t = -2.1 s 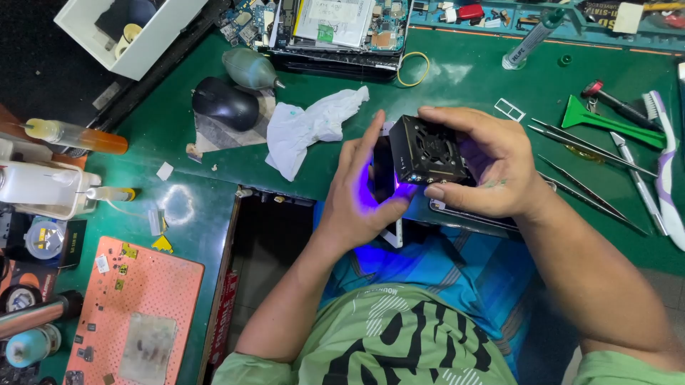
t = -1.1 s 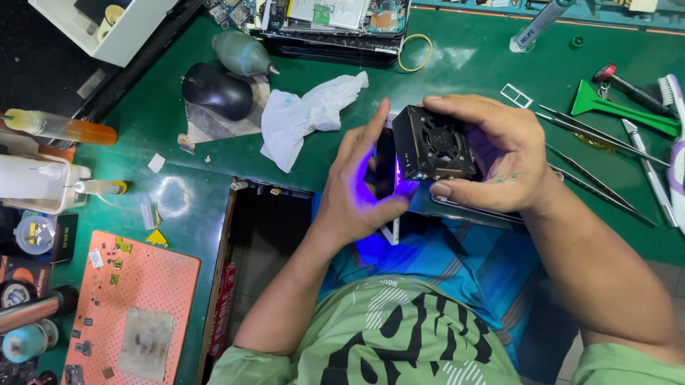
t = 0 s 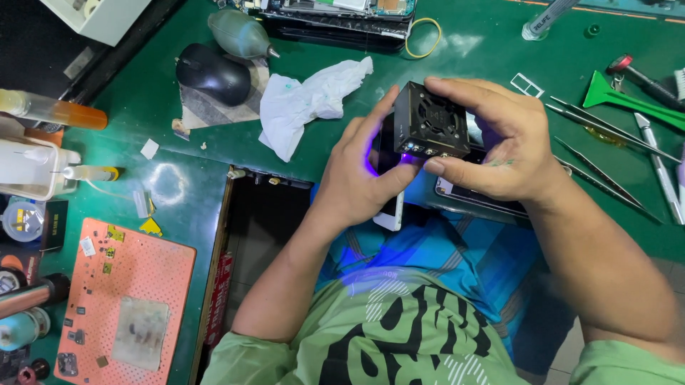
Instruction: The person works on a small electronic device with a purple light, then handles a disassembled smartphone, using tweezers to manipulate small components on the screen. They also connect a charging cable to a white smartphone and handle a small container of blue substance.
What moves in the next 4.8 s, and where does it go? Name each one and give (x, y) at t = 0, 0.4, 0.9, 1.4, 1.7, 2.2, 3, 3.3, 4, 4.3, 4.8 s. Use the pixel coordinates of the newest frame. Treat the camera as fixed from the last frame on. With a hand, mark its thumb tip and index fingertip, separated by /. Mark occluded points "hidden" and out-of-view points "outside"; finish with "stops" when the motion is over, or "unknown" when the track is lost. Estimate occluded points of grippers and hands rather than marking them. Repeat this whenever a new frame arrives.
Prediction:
left hand: (414, 164)/(393, 88) (412, 159)/(385, 89) (405, 170)/(379, 94) (415, 179)/(381, 92) (413, 181)/(380, 91) stops
right hand: (429, 164)/(434, 86) (427, 159)/(430, 82) (435, 153)/(432, 79) (436, 150)/(428, 79) (436, 151)/(427, 79) (436, 152)/(431, 80) (438, 153)/(432, 79) (432, 156)/(426, 81) (439, 155)/(436, 79) (442, 154)/(440, 82) (435, 156)/(429, 82)

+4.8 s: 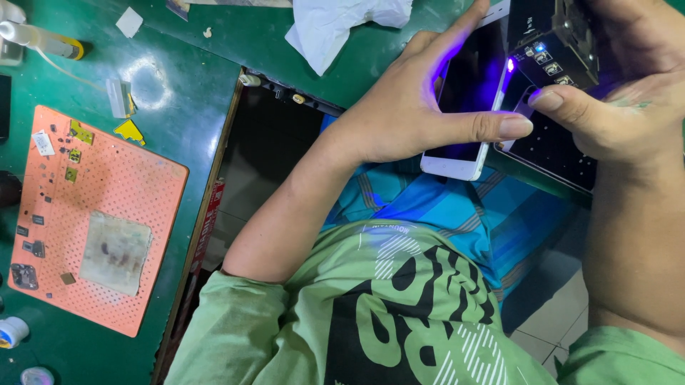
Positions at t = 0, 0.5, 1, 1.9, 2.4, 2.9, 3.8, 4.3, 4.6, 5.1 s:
black UV lamp with fan: (553, 41) (555, 41) outside (417, 82) stops
white smartphone: (471, 90) (470, 91) (452, 99) (338, 127) (375, 80) (366, 31) (381, 4) stops
tiny metal side button: hidden hidden hidden (652, 75) hidden hidden (643, 174) (635, 163) (638, 162) (632, 161)
left hand: (513, 130)/outside (513, 132)/outside (479, 143)/outside (393, 137)/(389, 1) (451, 86)/outside (414, 47)/outside (428, 3)/outside (616, 167)/(621, 141) (616, 160)/(619, 159) (609, 159)/(608, 169)
right hand: (539, 97)/outside (544, 90)/outside (664, 47)/outside (542, 122)/(565, 97) (612, 69)/(622, 78) (659, 154)/(661, 148) (623, 190)/(658, 200) (599, 188)/(634, 189) (609, 186)/(637, 187) (592, 191)/(634, 170)

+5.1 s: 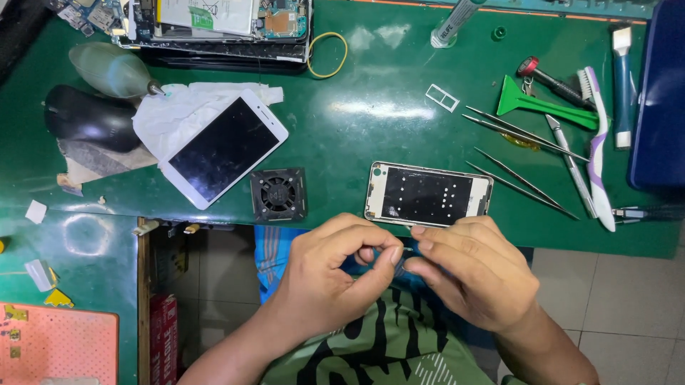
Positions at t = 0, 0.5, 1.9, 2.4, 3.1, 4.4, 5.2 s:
black UV lamp with fan: (278, 195) (278, 195) (278, 195) (278, 195) (282, 196) (320, 122) (320, 122)
phone back cover with black lining: (428, 197) (431, 196) (440, 187) (426, 230) (426, 195) (427, 192) (420, 193)
angled metal tweezers: (522, 185) (522, 185) (522, 185) (522, 185) (522, 185) (562, 158) (572, 167)
left hand: (396, 249)/(399, 256) (382, 228)/(390, 177) (394, 214)/(366, 140) (385, 265)/(374, 196) (322, 219)/(274, 171) (398, 213)/(403, 191) (399, 222)/(389, 176)
right hand: (409, 266)/(424, 246) (464, 240)/(466, 238) (466, 230)/(471, 228) (465, 261)/(467, 252) (515, 209)/(517, 207) (568, 184)/(575, 185) (467, 206)/(471, 208)

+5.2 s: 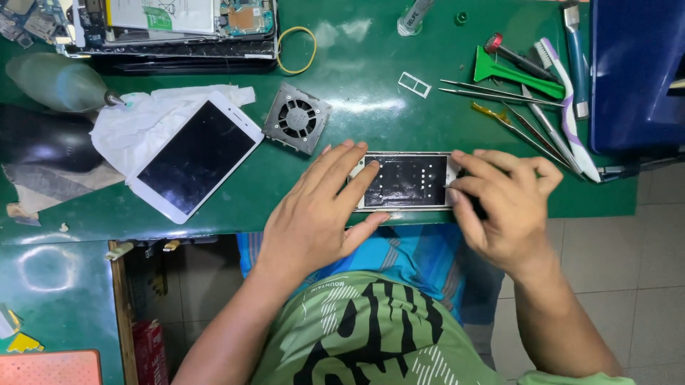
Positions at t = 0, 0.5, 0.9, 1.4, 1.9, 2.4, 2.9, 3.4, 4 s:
tiny metal side button: hidden hidden hidden hidden hidden hidden (423, 222) (426, 222) (396, 208)
left hand: (389, 212)/(374, 167) (421, 213)/(415, 170) (458, 203)/(449, 153) (455, 201)/(454, 155) (421, 209)/(417, 195) (404, 214)/(399, 193) (403, 222)/(380, 201) (410, 228)/(389, 208) (369, 210)/(364, 200)
right hand: (452, 188)/(456, 189) (490, 182)/(492, 187) (467, 185)/(466, 162) (470, 189)/(461, 167) (461, 160)/(465, 159) (448, 187)/(452, 191) (439, 219)/(443, 213) (439, 226)/(438, 220) (404, 203)/(406, 206)

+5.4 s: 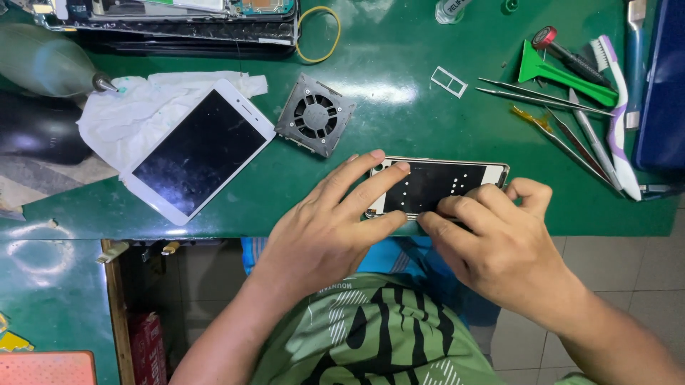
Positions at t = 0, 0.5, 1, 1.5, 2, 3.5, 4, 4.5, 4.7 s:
phone back cover with black lining: (437, 189) (442, 189) (445, 194) (435, 167) (448, 155) (443, 151) stops
long straight metal tweezers: (546, 97) (546, 97) (546, 97) (546, 97) (546, 97) (375, 279) (331, 230) (341, 239) (340, 242)
left hand: (367, 212)/(393, 221) (425, 223)/(409, 221) (409, 227)/(412, 231) (395, 206)/(404, 196) (391, 203)/(413, 191) (375, 284)/(391, 268) (380, 232)/(379, 224) (376, 226)/(382, 213) (376, 228)/(381, 214)
right hand: (433, 220)/(427, 218) (517, 225)/(527, 215) (439, 227)/(436, 226) (534, 208)/(542, 201) (485, 217)/(492, 220) (467, 376)/(431, 283) (405, 259)/(416, 206) (399, 247)/(413, 201) (399, 245)/(411, 202)

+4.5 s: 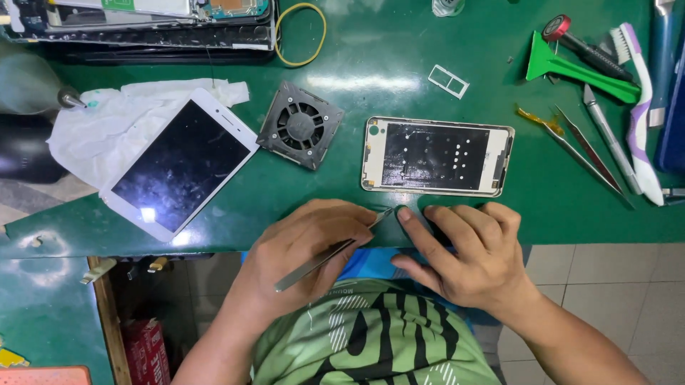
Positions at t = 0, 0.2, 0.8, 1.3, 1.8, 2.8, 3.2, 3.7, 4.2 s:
angled metal tweezers: (592, 158) (592, 158) (583, 152) (606, 199) outside outside outside outside (526, 249)
tiny metal side button: (391, 209) (391, 209) (393, 220) (392, 227) (388, 228) (386, 221) (387, 220) (387, 221) (379, 216)
left hand: (361, 247)/(366, 236) (361, 249)/(365, 236) (360, 251)/(362, 249) (361, 257)/(361, 255) (356, 257)/(359, 257) (359, 254)/(363, 248) stops
right hand: (391, 262)/(404, 215) (391, 261)/(402, 216) (595, 180)/(611, 170) (611, 230)/(631, 219) outside outside outside outside (510, 262)/(544, 256)

